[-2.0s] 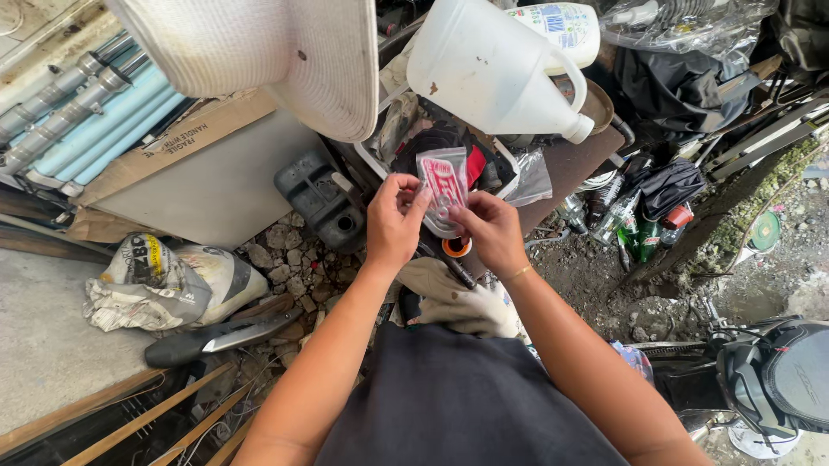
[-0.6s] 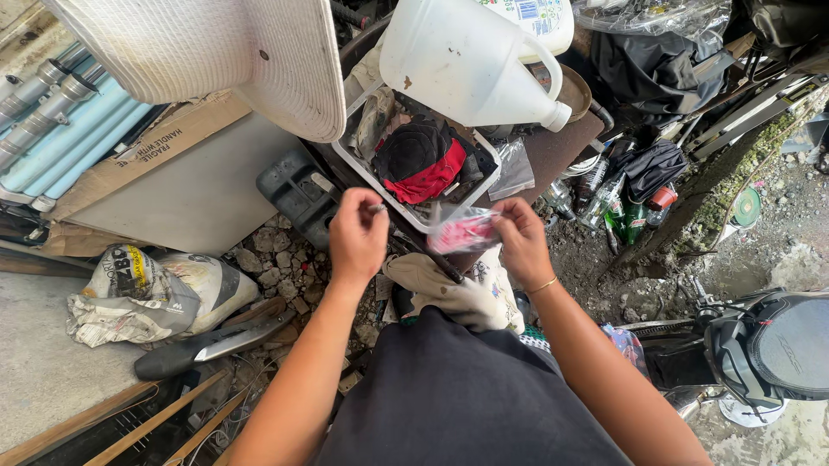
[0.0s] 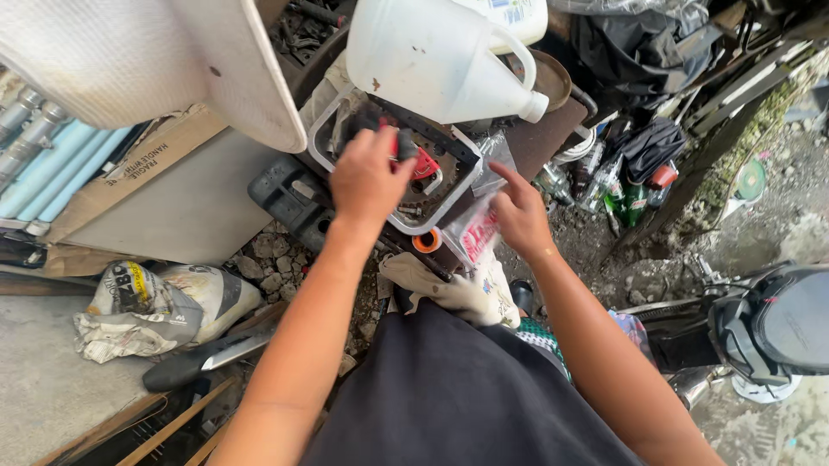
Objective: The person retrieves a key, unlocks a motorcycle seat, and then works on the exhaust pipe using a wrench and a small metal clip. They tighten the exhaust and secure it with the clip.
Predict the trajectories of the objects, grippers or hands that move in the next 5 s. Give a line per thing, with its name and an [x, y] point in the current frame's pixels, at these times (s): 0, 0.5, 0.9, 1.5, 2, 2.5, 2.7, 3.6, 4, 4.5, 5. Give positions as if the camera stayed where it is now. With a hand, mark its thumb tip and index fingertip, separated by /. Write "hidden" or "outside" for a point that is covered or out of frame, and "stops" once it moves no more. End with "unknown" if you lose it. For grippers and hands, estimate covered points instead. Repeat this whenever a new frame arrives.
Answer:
clear plastic packet with red label: [474, 232] [459, 214] [445, 223] [481, 197] [506, 200] [501, 214] [497, 218] [492, 213] [518, 215] [491, 208] [485, 203]
black and red cloth: [380, 133] [359, 143] [360, 153] [354, 131] [354, 118] [356, 116] [351, 112] [357, 114] [363, 131] [382, 156] [382, 156]
rusty metal sprocket: [431, 136] [431, 136] [431, 136] [403, 119] [406, 118] [409, 117] [405, 121] [413, 136] [430, 145] stops
left hand: [414, 161]/[394, 141] [400, 190]/[391, 152] [407, 213]/[360, 147] [410, 182]/[372, 135] [410, 171]/[374, 128] [413, 169]/[379, 123] [408, 164]/[374, 121] [408, 178]/[379, 119] [420, 200]/[400, 131] [410, 211]/[404, 200] [473, 198]/[478, 194]
right hand: [497, 196]/[490, 166] [464, 174]/[471, 160] [449, 185]/[446, 162] [498, 158]/[489, 146] [533, 169]/[521, 169] [526, 183]/[516, 183] [523, 189]/[513, 188] [519, 200]/[510, 192] [548, 205]/[541, 194] [526, 214]/[528, 216] [547, 276]/[533, 264]

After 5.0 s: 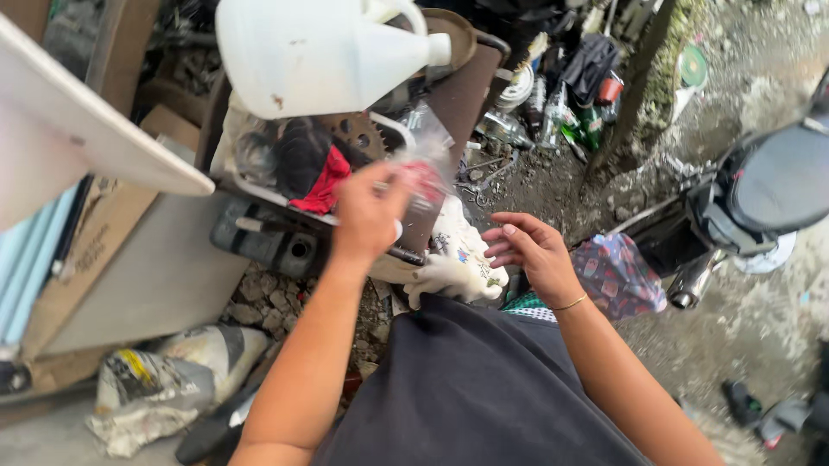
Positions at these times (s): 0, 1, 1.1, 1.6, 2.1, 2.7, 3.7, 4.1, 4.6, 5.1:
small hooked metal spring clip: hidden hidden hidden outside outside outside outside [807, 325] [742, 287] [712, 287]
white plastic bag: hidden [769, 247] [769, 247] [769, 247] [769, 247] [769, 247] [769, 247] [769, 247] [769, 247] [744, 246]
left hand: [407, 178]/[412, 172] [660, 319]/[648, 315] [717, 326]/[706, 323] outside outside outside outside [820, 329]/[816, 336] [749, 289]/[739, 293] [719, 288]/[708, 286]
right hand: [510, 228]/[495, 220] [670, 317]/[669, 309] [725, 324]/[721, 317] outside outside outside outside [813, 336]/[809, 343] [730, 270]/[728, 268] [758, 223]/[765, 226]

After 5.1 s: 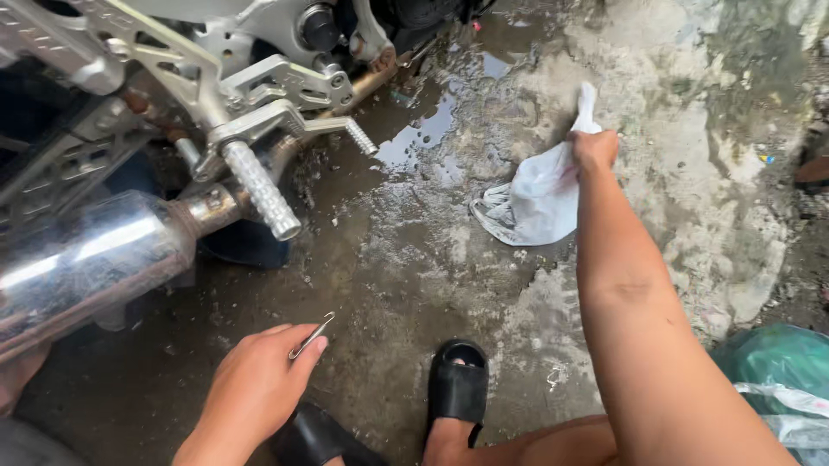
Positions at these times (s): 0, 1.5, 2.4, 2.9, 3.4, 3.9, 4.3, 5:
small hooked metal spring clip: [311, 337] hidden hidden hidden hidden hidden hidden [310, 234]
white plastic bag: [544, 192] [418, 253] [403, 271] [397, 272] [393, 282] [401, 281] [406, 268] [403, 276]
left hand: [321, 339]/[317, 329] [342, 240]/[350, 243] [310, 251]/[309, 242] [307, 256]/[302, 250] [302, 262]/[310, 237] [320, 240]/[311, 244] [321, 228]/[326, 227] [313, 234]/[319, 240]
right hand: [572, 135]/[590, 142] [330, 249]/[329, 240] [328, 235]/[331, 223] [323, 237]/[320, 231] [318, 251]/[329, 241] [319, 249]/[331, 236] [320, 252]/[325, 240] [306, 271]/[318, 254]

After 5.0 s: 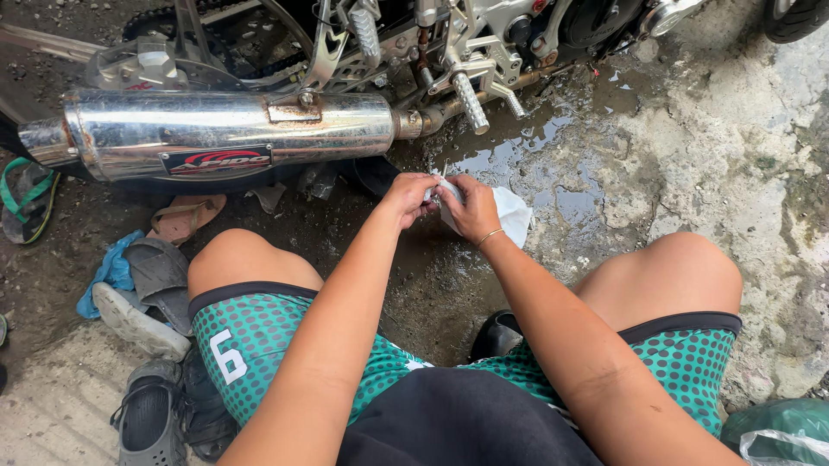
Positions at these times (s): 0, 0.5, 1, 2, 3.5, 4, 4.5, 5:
small hooked metal spring clip: [443, 172] [445, 151] [458, 136] [462, 125] hidden hidden hidden hidden
white plastic bag: [506, 215] [499, 207] [461, 204] [460, 222] [415, 213] [383, 185] [411, 179] [439, 189]
left hand: [439, 177]/[441, 184] [436, 162]/[436, 168] [447, 150]/[444, 156] [451, 153]/[452, 151] [353, 137]/[339, 118] [290, 144]/[284, 89] stops
right hand: [439, 190]/[448, 184] [443, 168]/[446, 165] [456, 159]/[462, 158] [463, 129]/[466, 139] [430, 147]/[428, 159] [415, 132]/[416, 149] [407, 128]/[413, 139] [437, 142]/[436, 152]

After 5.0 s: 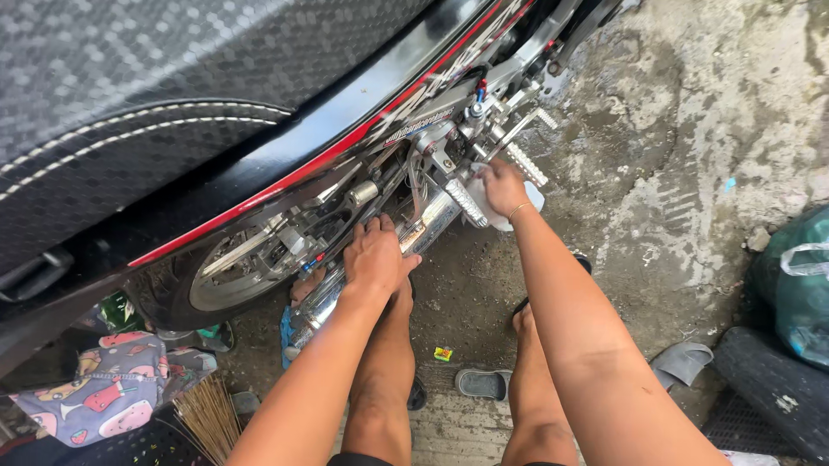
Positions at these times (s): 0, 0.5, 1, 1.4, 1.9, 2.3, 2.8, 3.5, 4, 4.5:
white plastic bag: [500, 205] [523, 183] [523, 178] [488, 214] [524, 149] [521, 175] [519, 180] [510, 169] [509, 166] [510, 176]
left hand: [416, 264]/[380, 217] [419, 263]/[383, 215] [420, 260]/[381, 211] [476, 270]/[431, 225] [475, 162]/[485, 165] [471, 158]/[482, 161] [477, 171]/[482, 175] [468, 160]/[489, 168] [468, 145]/[480, 151] [475, 150]/[465, 159]
right hand: [483, 170]/[482, 171] [484, 174]/[491, 164] [483, 148]/[489, 144] [477, 178]/[481, 177] [486, 170]/[481, 151] [483, 150]/[477, 145] [473, 152]/[466, 141] [467, 136]/[466, 132] [464, 134]/[466, 127] [467, 128]/[470, 127]

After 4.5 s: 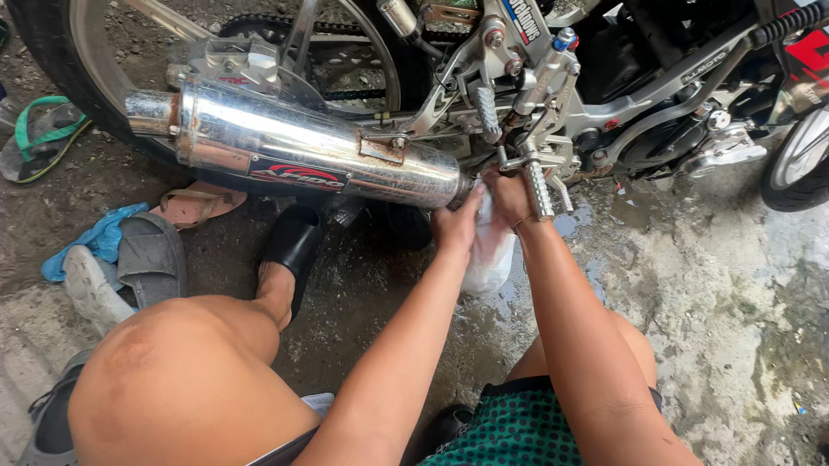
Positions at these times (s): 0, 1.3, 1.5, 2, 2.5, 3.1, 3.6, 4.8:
white plastic bag: [488, 251] [480, 229] [482, 232] [498, 253] [481, 233] [483, 240] [472, 242] [608, 279]
left hand: [480, 193]/[461, 205] [480, 190]/[466, 186] [480, 191]/[462, 184] [463, 184]/[460, 178] [470, 187]/[454, 188] [467, 188]/[464, 180] [456, 195]/[456, 181] [476, 211]/[479, 184]
right hand: [486, 173]/[487, 177] [487, 197]/[481, 172] [480, 203]/[485, 172] [505, 193]/[505, 200] [491, 166]/[493, 175] [478, 174]/[472, 169] [483, 165]/[488, 164] [505, 253]/[532, 203]

